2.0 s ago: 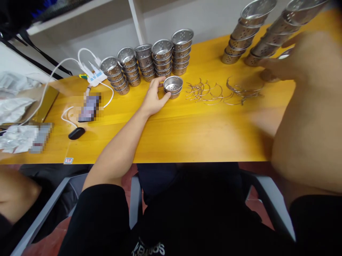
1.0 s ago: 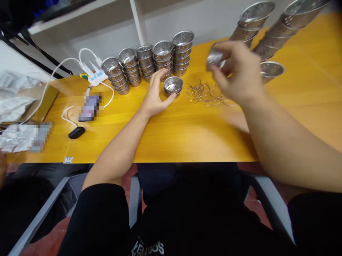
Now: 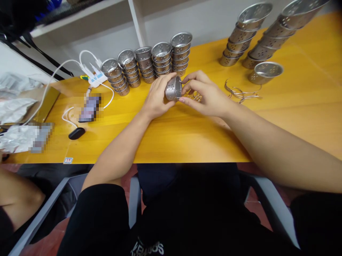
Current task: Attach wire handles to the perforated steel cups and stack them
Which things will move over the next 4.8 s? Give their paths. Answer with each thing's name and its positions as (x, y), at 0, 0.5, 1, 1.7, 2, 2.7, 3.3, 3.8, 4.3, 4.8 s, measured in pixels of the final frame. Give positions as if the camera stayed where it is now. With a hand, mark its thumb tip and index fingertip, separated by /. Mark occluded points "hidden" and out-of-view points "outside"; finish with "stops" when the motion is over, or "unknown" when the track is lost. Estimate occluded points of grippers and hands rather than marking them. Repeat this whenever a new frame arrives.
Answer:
perforated steel cup: (174, 88) (175, 88) (173, 88) (159, 77) (163, 78) (171, 81) (171, 82) (170, 80) (170, 80) hidden
perforated steel cup: (266, 73) (266, 73) (266, 73) (266, 73) (266, 73) (266, 73) (266, 73) (237, 78) (208, 84) (179, 90)
left hand: (181, 102)/(177, 76) (182, 104)/(179, 74) (181, 103)/(177, 75) (163, 85)/(156, 70) unknown
right hand: (177, 105)/(173, 92) (176, 103)/(174, 91) (178, 97)/(176, 89) (183, 97)/(189, 88) (177, 100)/(177, 76) (178, 102)/(174, 76) (178, 99)/(174, 77) unknown

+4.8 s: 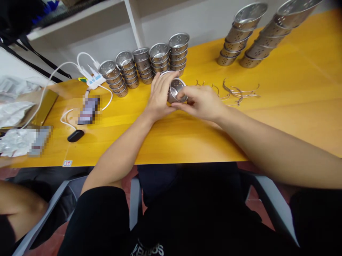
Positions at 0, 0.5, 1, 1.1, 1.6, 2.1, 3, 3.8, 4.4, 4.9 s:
short stack of perforated steel cups: hidden hidden hidden hidden (170, 88) (170, 88) (170, 88) (169, 91) (168, 89) (166, 70)
perforated steel cup: (177, 90) (174, 88) (175, 88) (174, 89) (153, 76) (157, 77) (167, 78) stops
left hand: (182, 106)/(177, 73) (181, 98)/(178, 77) (182, 100)/(179, 78) (182, 101)/(179, 77) (159, 84)/(146, 67) (155, 81)/(152, 74) (168, 87)/(162, 76) (168, 87)/(163, 76) (165, 87)/(159, 74) (167, 89)/(157, 72)
right hand: (172, 108)/(174, 102) (175, 106)/(172, 93) (180, 102)/(175, 94) (180, 102)/(175, 94) (184, 93)/(190, 90) (177, 103)/(173, 78) (173, 102)/(170, 72) (174, 96)/(168, 76) (218, 54)/(225, 32) (256, 26)/(251, 22)

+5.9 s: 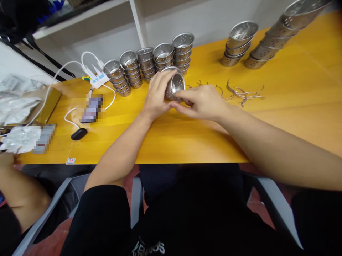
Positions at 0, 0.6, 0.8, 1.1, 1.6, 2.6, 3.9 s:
short stack of perforated steel cups: (171, 70) (171, 70) (171, 70) (171, 70) (171, 70) (169, 94) (175, 92)
perforated steel cup: (175, 86) (176, 87) (176, 87) (177, 87) (149, 71) (167, 75) (173, 79)
left hand: (180, 103)/(176, 73) (179, 104)/(177, 73) (179, 105)/(177, 72) (181, 104)/(179, 75) (153, 79)/(145, 64) (164, 86)/(162, 71) (169, 91)/(168, 75)
right hand: (171, 105)/(175, 104) (179, 104)/(172, 91) (180, 102)/(175, 94) (179, 101)/(173, 92) (187, 93)/(194, 90) (172, 100)/(173, 63) (171, 109)/(175, 68)

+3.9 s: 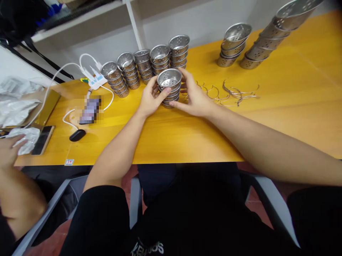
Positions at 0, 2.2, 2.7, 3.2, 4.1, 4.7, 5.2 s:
short stack of perforated steel cups: (171, 93) (196, 57) stops
perforated steel cup: (169, 80) (202, 39) stops
perforated steel cup: (237, 34) (237, 34) (240, 29) (219, 24) (174, 89) (169, 92) (170, 92)
perforated steel cup: (233, 46) hidden (228, 42) (197, 48) (162, 94) hidden hidden
left hand: (165, 92)/(165, 77) (171, 99)/(169, 86) (171, 100)/(170, 89) (174, 101)/(170, 84) (169, 104)/(160, 79) (173, 106)/(173, 77) (177, 106)/(177, 80)
right hand: (168, 109)/(171, 70) (225, 50)/(228, 28) (226, 26)/(222, 56) (196, 64)/(196, 61) (170, 99)/(179, 98) (171, 103)/(173, 98) (170, 100)/(174, 98)

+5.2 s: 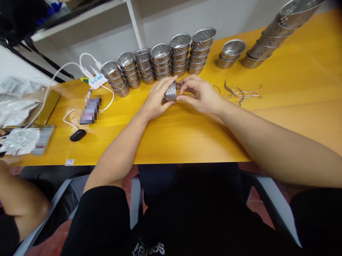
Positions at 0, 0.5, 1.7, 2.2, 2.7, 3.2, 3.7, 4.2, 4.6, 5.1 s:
perforated steel cup: (171, 92) (167, 86) (170, 87) (182, 85) (180, 92) stops
perforated steel cup: hidden (161, 95) (161, 95) (161, 95) (165, 85) (175, 89) (175, 89) (175, 89) (175, 90) (161, 84)
left hand: (178, 105)/(178, 79) (172, 99)/(167, 74) (173, 100)/(166, 79) (174, 103)/(161, 75) (170, 97)/(162, 73) (176, 105)/(174, 77) (175, 105)/(175, 76) (178, 99)/(178, 78) (178, 100)/(178, 77) (167, 93)/(154, 74)
right hand: (171, 100)/(174, 97) (177, 93)/(180, 88) (198, 91)/(198, 90) (178, 98)/(182, 92) (177, 99)/(177, 82) (172, 108)/(167, 93) (172, 107)/(173, 94) (175, 99)/(171, 90) (174, 100)/(172, 93) (190, 93)/(202, 88)

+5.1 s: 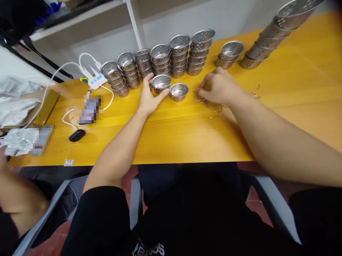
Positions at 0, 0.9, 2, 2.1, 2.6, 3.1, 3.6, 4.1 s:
perforated steel cup: (179, 92) (172, 102) (173, 102) (172, 101) (168, 93) (169, 93) hidden hidden
perforated steel cup: (161, 84) (170, 91) (172, 92) (172, 92) (167, 84) (168, 84) (168, 81) (168, 78)
perforated steel cup: (232, 50) (232, 50) (232, 50) (232, 50) (231, 51) (232, 55) (171, 88) (175, 91)
left hand: (166, 93)/(154, 74) (173, 103)/(167, 81) (173, 106)/(170, 84) (173, 104)/(170, 83) (165, 92)/(157, 79) (167, 94)/(159, 80) (179, 102)/(174, 72) (180, 106)/(176, 78)
right hand: (190, 93)/(201, 88) (174, 102)/(172, 87) (174, 102)/(172, 99) (174, 102)/(171, 96) (227, 70)/(230, 47) (231, 68)/(227, 63) (171, 99)/(172, 96) (172, 111)/(175, 104)

